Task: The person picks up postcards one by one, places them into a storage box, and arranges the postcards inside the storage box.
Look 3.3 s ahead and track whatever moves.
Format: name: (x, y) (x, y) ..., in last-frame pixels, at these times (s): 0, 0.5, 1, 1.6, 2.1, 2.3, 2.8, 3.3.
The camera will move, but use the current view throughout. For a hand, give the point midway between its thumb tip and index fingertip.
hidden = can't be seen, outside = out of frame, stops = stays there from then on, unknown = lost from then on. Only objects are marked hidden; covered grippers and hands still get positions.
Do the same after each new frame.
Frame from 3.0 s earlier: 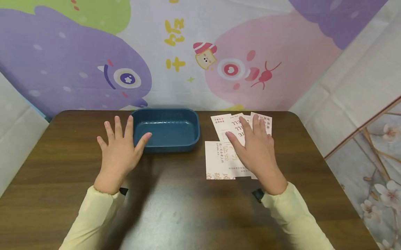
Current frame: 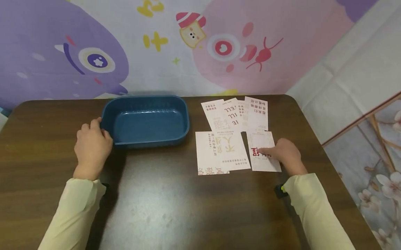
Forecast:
white postcard with large red characters: (263, 151) (266, 150) (271, 139) (265, 133) (256, 126) (252, 124) (242, 122) (231, 117)
right hand: (262, 151) (271, 142) (273, 127) (263, 117) (249, 110) (244, 108) (233, 105) (223, 100)

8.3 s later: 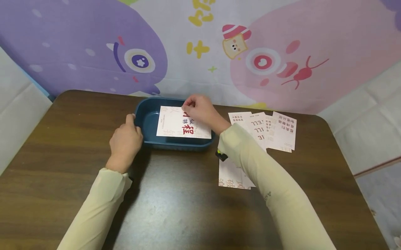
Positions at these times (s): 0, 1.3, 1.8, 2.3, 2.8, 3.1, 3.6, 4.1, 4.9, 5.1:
white postcard with large red characters: (184, 122) (177, 132) stops
right hand: (183, 109) (175, 120) (175, 125) (175, 126) (175, 127) (178, 125) (185, 122) (192, 120) (223, 120) (231, 122)

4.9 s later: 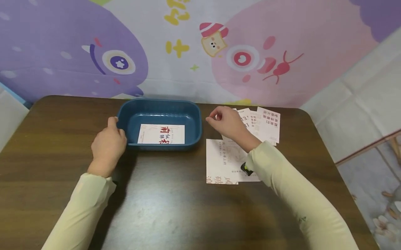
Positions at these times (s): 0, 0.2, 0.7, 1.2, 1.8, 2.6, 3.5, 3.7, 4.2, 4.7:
white postcard with large gold characters: (238, 161) (238, 161) (238, 161) (238, 161) (247, 160) (248, 160) (249, 160) (250, 163) (261, 162) (270, 152)
right hand: (207, 118) (216, 120) (237, 130) (248, 144) (247, 148) (243, 154) (244, 151) (244, 150) (254, 144) (254, 134)

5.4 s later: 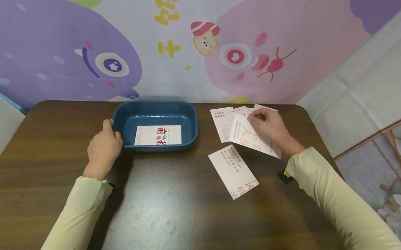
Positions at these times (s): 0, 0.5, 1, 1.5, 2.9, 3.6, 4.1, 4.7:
white postcard with large gold characters: (256, 136) (251, 131) (243, 128) (235, 126) (216, 120) (208, 118) (203, 117) (193, 116)
right hand: (246, 118) (236, 115) (225, 113) (219, 111) (201, 106) (194, 104) (188, 103) (178, 102)

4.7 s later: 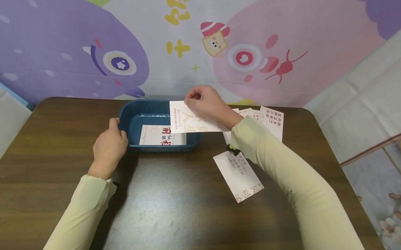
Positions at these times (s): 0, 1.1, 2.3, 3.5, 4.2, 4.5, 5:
white postcard with large gold characters: (199, 117) (187, 117) (174, 120) (162, 125) (160, 129) (160, 130) (159, 134)
right hand: (185, 102) (175, 103) (163, 107) (153, 110) (152, 114) (153, 115) (155, 122)

